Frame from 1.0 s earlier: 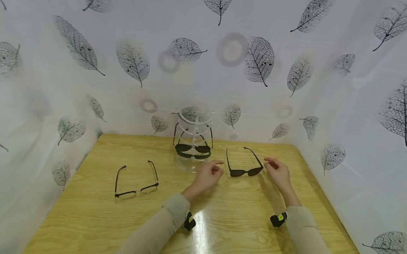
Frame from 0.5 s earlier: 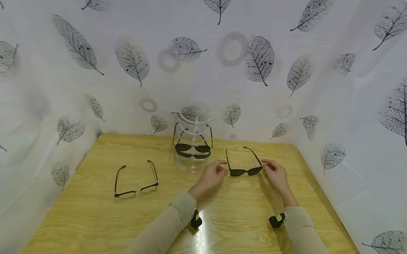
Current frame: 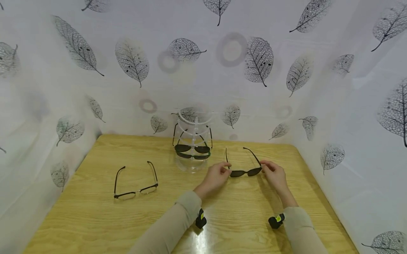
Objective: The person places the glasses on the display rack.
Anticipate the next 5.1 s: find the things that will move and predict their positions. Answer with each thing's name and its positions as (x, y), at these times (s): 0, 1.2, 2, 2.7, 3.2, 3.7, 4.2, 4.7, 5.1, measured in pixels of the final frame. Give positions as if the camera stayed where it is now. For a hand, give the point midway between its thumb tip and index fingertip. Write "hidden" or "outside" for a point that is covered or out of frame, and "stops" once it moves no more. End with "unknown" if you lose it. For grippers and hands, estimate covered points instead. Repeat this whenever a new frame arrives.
black sunglasses: (245, 171) (247, 168) (239, 166) (230, 168) (221, 168) (211, 162) (202, 155) (197, 148) (197, 144)
left hand: (231, 168) (232, 161) (223, 160) (211, 163) (201, 165) (190, 157) (181, 146) (178, 139) (177, 133)
right hand: (262, 163) (263, 157) (256, 155) (246, 154) (237, 154) (229, 150) (221, 143) (217, 138) (215, 135)

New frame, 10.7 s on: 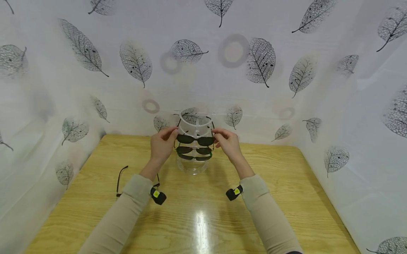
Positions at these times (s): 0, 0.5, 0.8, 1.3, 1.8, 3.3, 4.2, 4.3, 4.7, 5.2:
left hand: (178, 129) (177, 130) (176, 129) (175, 132) (165, 141) (111, 180) (120, 192) (120, 192) (120, 192) (119, 185)
right hand: (214, 132) (213, 132) (213, 132) (219, 131) (220, 135) (164, 171) (156, 181) (156, 181) (155, 181) (156, 175)

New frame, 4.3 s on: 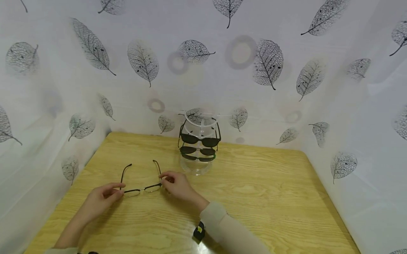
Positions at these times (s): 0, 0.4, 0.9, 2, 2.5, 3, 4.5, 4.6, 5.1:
black half-rim clear eyeglasses: (142, 190) (142, 190) (143, 185) (154, 164) (158, 158) (170, 145) (200, 129) stops
left hand: (124, 190) (124, 189) (123, 182) (130, 162) (134, 155) (146, 141) (180, 120) stops
right hand: (159, 180) (158, 180) (159, 174) (172, 152) (177, 146) (190, 135) (219, 124) stops

